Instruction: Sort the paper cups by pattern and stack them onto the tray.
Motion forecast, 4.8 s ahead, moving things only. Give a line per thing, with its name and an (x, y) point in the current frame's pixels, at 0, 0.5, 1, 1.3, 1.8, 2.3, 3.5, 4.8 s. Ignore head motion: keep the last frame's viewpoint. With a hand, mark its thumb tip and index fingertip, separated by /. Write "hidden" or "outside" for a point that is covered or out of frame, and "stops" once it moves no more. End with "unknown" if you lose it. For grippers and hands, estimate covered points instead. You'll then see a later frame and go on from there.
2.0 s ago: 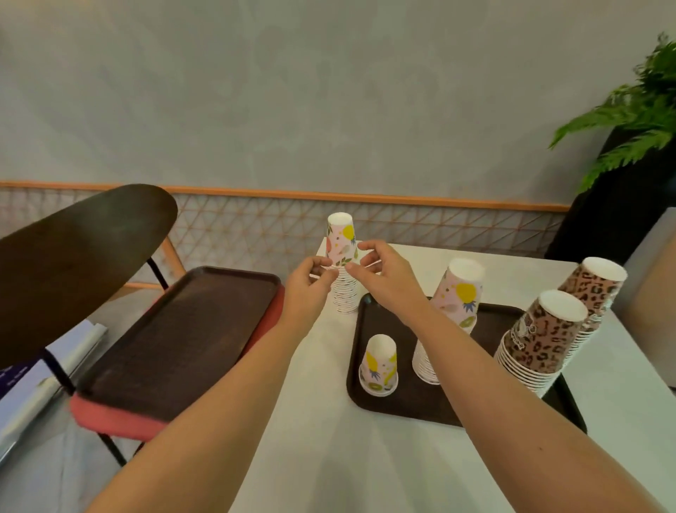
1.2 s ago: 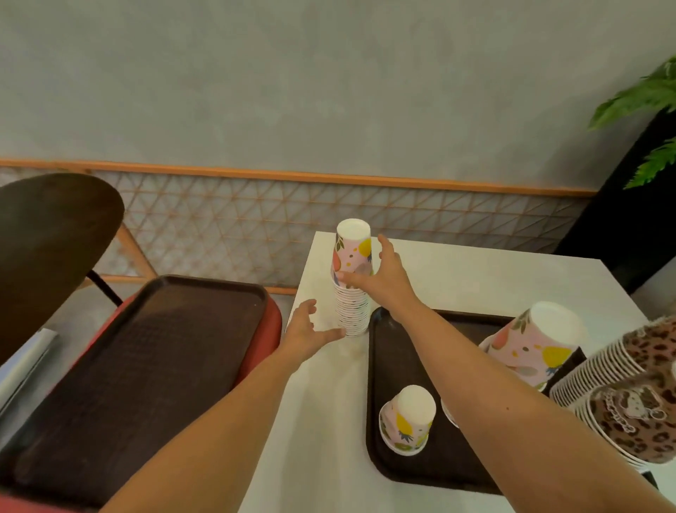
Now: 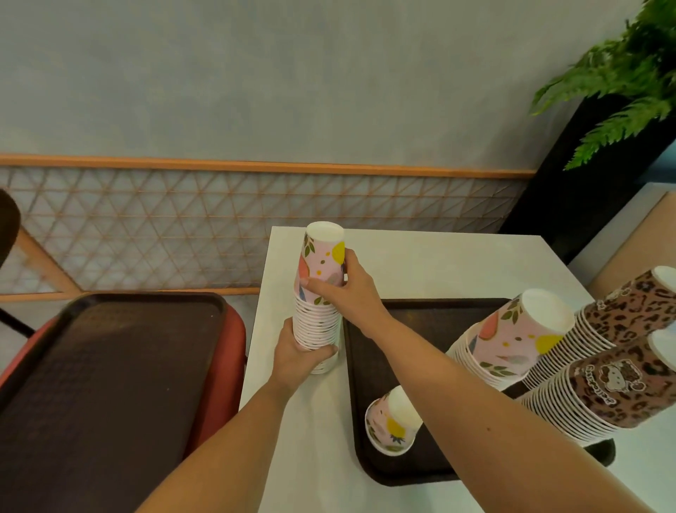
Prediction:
stack of pink fruit-pattern paper cups: (319, 296) (315, 334) (331, 395) (342, 420) (327, 427) (331, 418) (329, 417) (344, 436)
left hand: (340, 351)/(310, 317) (342, 399)/(308, 353) (371, 471)/(318, 405) (377, 497)/(326, 431) (353, 493)/(310, 433) (365, 493)/(316, 430) (369, 492)/(320, 434) (378, 505)/(329, 447)
right hand: (304, 280)/(323, 254) (290, 308)/(316, 281) (307, 384)/(327, 328) (317, 411)/(336, 349) (303, 381)/(326, 325) (346, 310)/(373, 264) (402, 379)/(423, 336) (395, 320)/(419, 274)

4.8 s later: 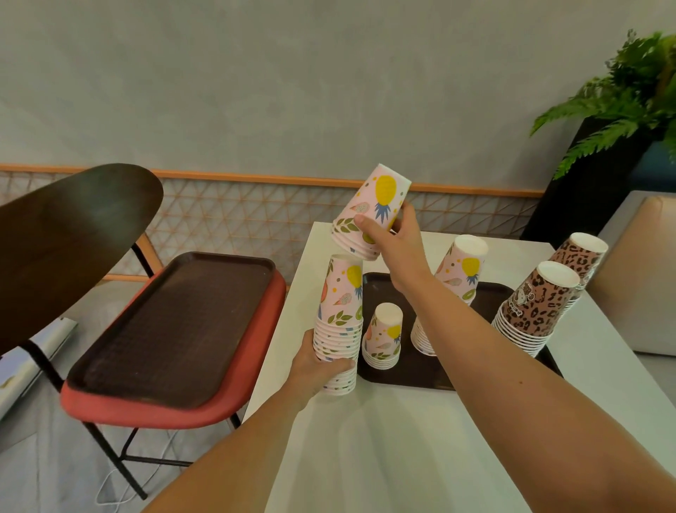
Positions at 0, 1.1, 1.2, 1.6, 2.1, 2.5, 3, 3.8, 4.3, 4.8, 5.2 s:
stack of pink fruit-pattern paper cups: (339, 323) (339, 317) (340, 317) (335, 315) (337, 337) (335, 331) (334, 328) (340, 319) (339, 341) (337, 330) (341, 323)
left hand: (355, 363)/(330, 332) (355, 354)/(330, 325) (356, 353)/(331, 323) (351, 354)/(327, 323) (356, 359)/(332, 329) (356, 361)/(328, 332) (354, 359)/(328, 329) (356, 349)/(332, 320) (357, 356)/(333, 323) (357, 355)/(331, 326) (358, 348)/(333, 318)
right hand: (358, 221)/(378, 206) (365, 278)/(382, 256) (346, 281)/(361, 259) (327, 291)/(339, 271) (343, 257)/(356, 241) (376, 237)/(394, 219) (378, 298)/(405, 272) (327, 297)/(342, 279) (342, 260)/(357, 247) (382, 245)/(401, 232) (376, 284)/(405, 250)

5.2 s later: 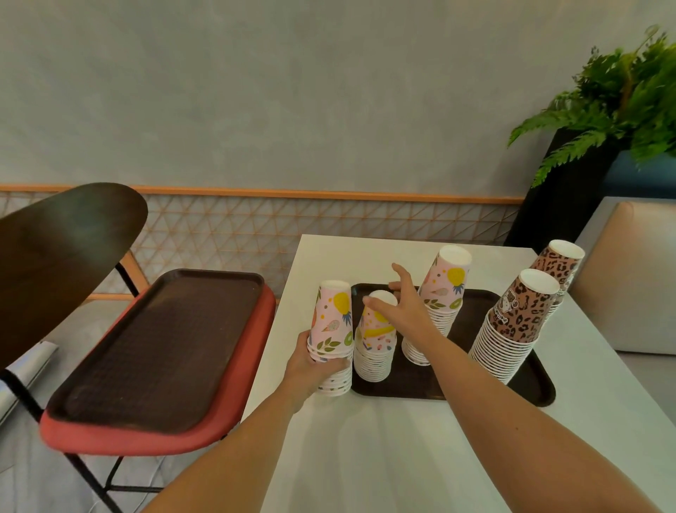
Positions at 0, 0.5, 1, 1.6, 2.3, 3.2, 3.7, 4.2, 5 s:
stack of pink fruit-pattern paper cups: (332, 337) (335, 324) (337, 320) (331, 331) (330, 328) (335, 305) (335, 330) (330, 316) (332, 279)
left hand: (349, 362)/(323, 332) (353, 349)/(328, 319) (357, 357)/(333, 323) (351, 360)/(326, 330) (350, 356)/(324, 327) (355, 345)/(332, 310) (356, 349)/(327, 314) (352, 346)/(324, 318) (355, 307)/(330, 283)
right hand: (364, 297)/(392, 262) (320, 301)/(344, 262) (322, 295)/(335, 279) (356, 237)/(373, 224) (368, 274)/(397, 248) (322, 302)/(337, 282) (334, 270)/(350, 255) (373, 255)/(393, 238) (354, 249)/(366, 227)

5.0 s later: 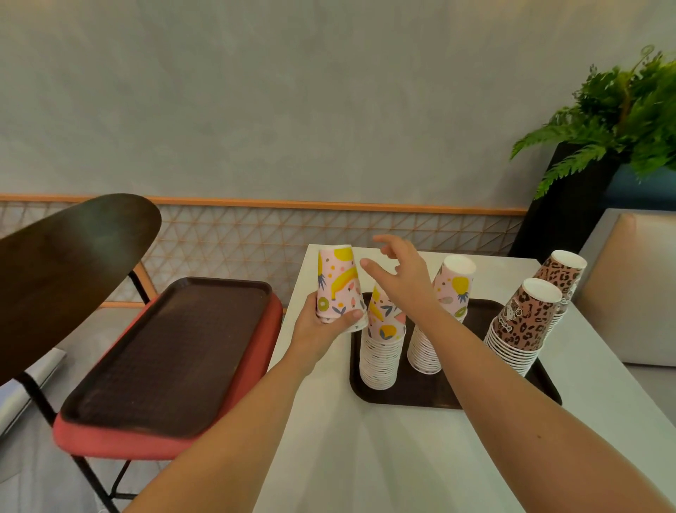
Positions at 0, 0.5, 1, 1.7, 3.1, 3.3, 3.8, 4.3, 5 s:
stack of pink fruit-pattern paper cups: (340, 287) (382, 243) (398, 280) hidden hidden hidden hidden hidden hidden
stack of pink fruit-pattern paper cups: (382, 338) (382, 338) (382, 338) (382, 338) (386, 291) (385, 282) (386, 271) stops
left hand: (363, 313)/(338, 290) (393, 268)/(378, 246) (408, 296)/(389, 258) (350, 302)/(354, 297) (361, 309)/(366, 312) (362, 298)/(368, 302) (364, 286)/(369, 290) (364, 284)/(368, 288) (369, 301)/(373, 305)
right hand: (362, 258)/(373, 237) (382, 244)/(390, 224) (395, 276)/(402, 247) (418, 296)/(419, 291) (389, 317)/(397, 315) (391, 308)/(399, 308) (392, 295)/(399, 295) (392, 291)/(398, 292) (388, 332)/(391, 331)

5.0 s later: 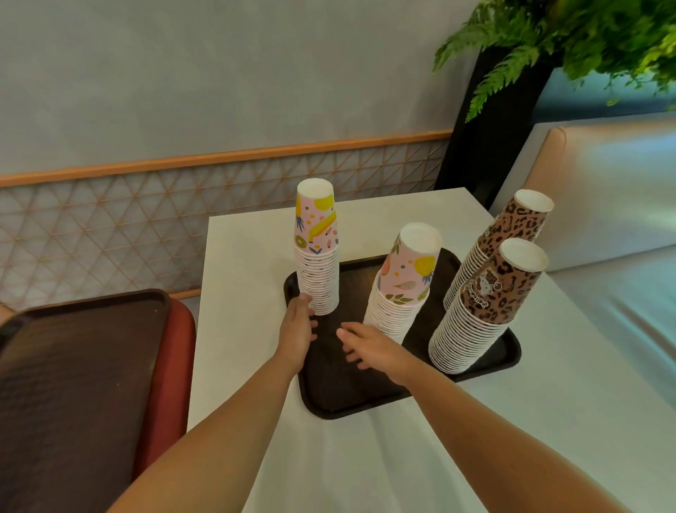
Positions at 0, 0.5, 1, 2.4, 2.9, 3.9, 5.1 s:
stack of pink pineapple-pattern paper cups: (400, 287) (400, 287) (396, 292) (380, 244) stops
stack of leopard-print paper cups: (485, 309) (485, 309) (485, 309) (485, 309) (485, 309) (476, 307) (431, 242)
left hand: (304, 293)/(310, 294) (343, 320)/(352, 323) (365, 312)/(366, 310) (352, 277)/(348, 274) (361, 307)/(368, 308) (440, 336)/(431, 334) (420, 280)/(408, 271)
right hand: (337, 330)/(339, 321) (398, 352)/(406, 345) (388, 352)/(402, 307) (393, 276)/(394, 270) (397, 354)/(390, 345) (480, 365)/(462, 323) (427, 310)/(434, 277)

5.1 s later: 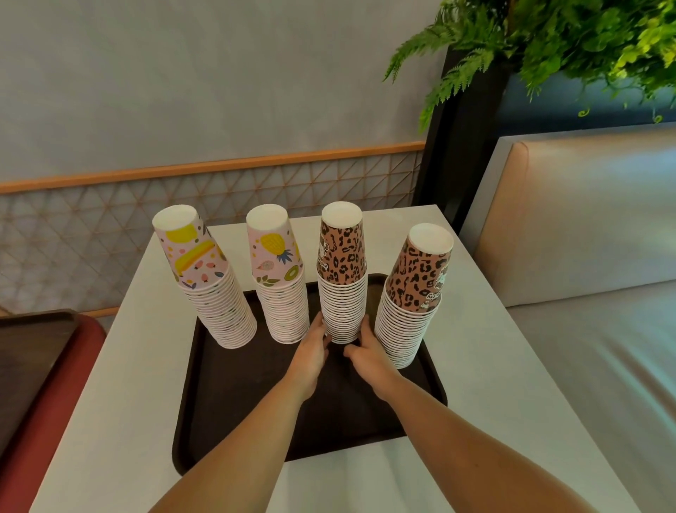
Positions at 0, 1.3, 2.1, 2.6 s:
stack of leopard-print paper cups: (411, 298) (411, 298) (410, 269) (405, 259)
left hand: (328, 318)/(326, 305) (354, 352)/(363, 346) (378, 319)/(372, 312) (379, 313)/(370, 303)
right hand: (342, 351)/(362, 311) (408, 369)/(411, 355) (394, 325)/(398, 297) (389, 316)/(394, 288)

